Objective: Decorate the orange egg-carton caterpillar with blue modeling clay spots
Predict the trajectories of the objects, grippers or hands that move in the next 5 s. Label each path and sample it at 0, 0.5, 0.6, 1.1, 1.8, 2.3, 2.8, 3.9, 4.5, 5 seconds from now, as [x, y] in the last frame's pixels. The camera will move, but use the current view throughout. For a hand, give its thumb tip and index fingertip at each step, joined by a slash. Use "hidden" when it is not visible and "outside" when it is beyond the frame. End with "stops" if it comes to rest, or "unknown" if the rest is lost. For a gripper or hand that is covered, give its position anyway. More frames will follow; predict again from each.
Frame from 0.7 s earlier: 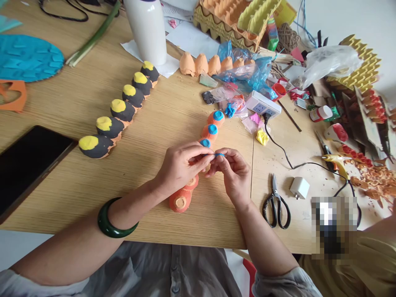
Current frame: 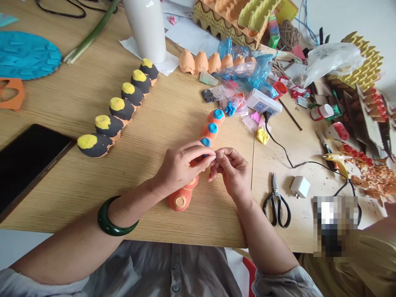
blue modeling clay lump: [227, 154] [232, 155] [231, 157] [225, 161] hidden hidden [225, 164] hidden [221, 162] [221, 159]
small blue clay ball: hidden [213, 146] [214, 148] hidden hidden [215, 153] [216, 154] [215, 155] [198, 145] [200, 152]
left hand: [211, 153]/[213, 158] [219, 146]/[211, 155] [222, 150]/[209, 154] [229, 163]/[203, 160] [226, 153]/[210, 154] [228, 149]/[207, 168] [228, 155]/[214, 164] [215, 157]/[222, 155] [199, 140]/[204, 139] [194, 156]/[201, 157]
right hand: [217, 150]/[214, 156] [223, 151]/[220, 149] [221, 153]/[217, 150] [213, 157]/[210, 153] [218, 154]/[213, 147] [214, 158]/[209, 148] [211, 158]/[207, 151] [217, 151]/[212, 163] [220, 145]/[209, 157] [219, 145]/[207, 158]

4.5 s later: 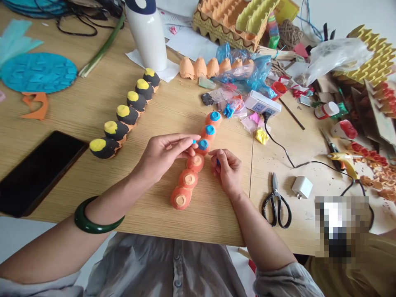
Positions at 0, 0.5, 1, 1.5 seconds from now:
blue modeling clay lump: [218, 163] [218, 159] [218, 155] [218, 151]
small blue clay ball: [195, 146] [197, 153] [199, 159] [198, 159]
left hand: [196, 141]/[202, 141] [193, 157]/[199, 158] [196, 160]/[202, 158] [188, 148]/[196, 146]
right hand: [217, 146]/[208, 158] [215, 146]/[206, 159] [217, 146]/[209, 151] [223, 146]/[214, 144]

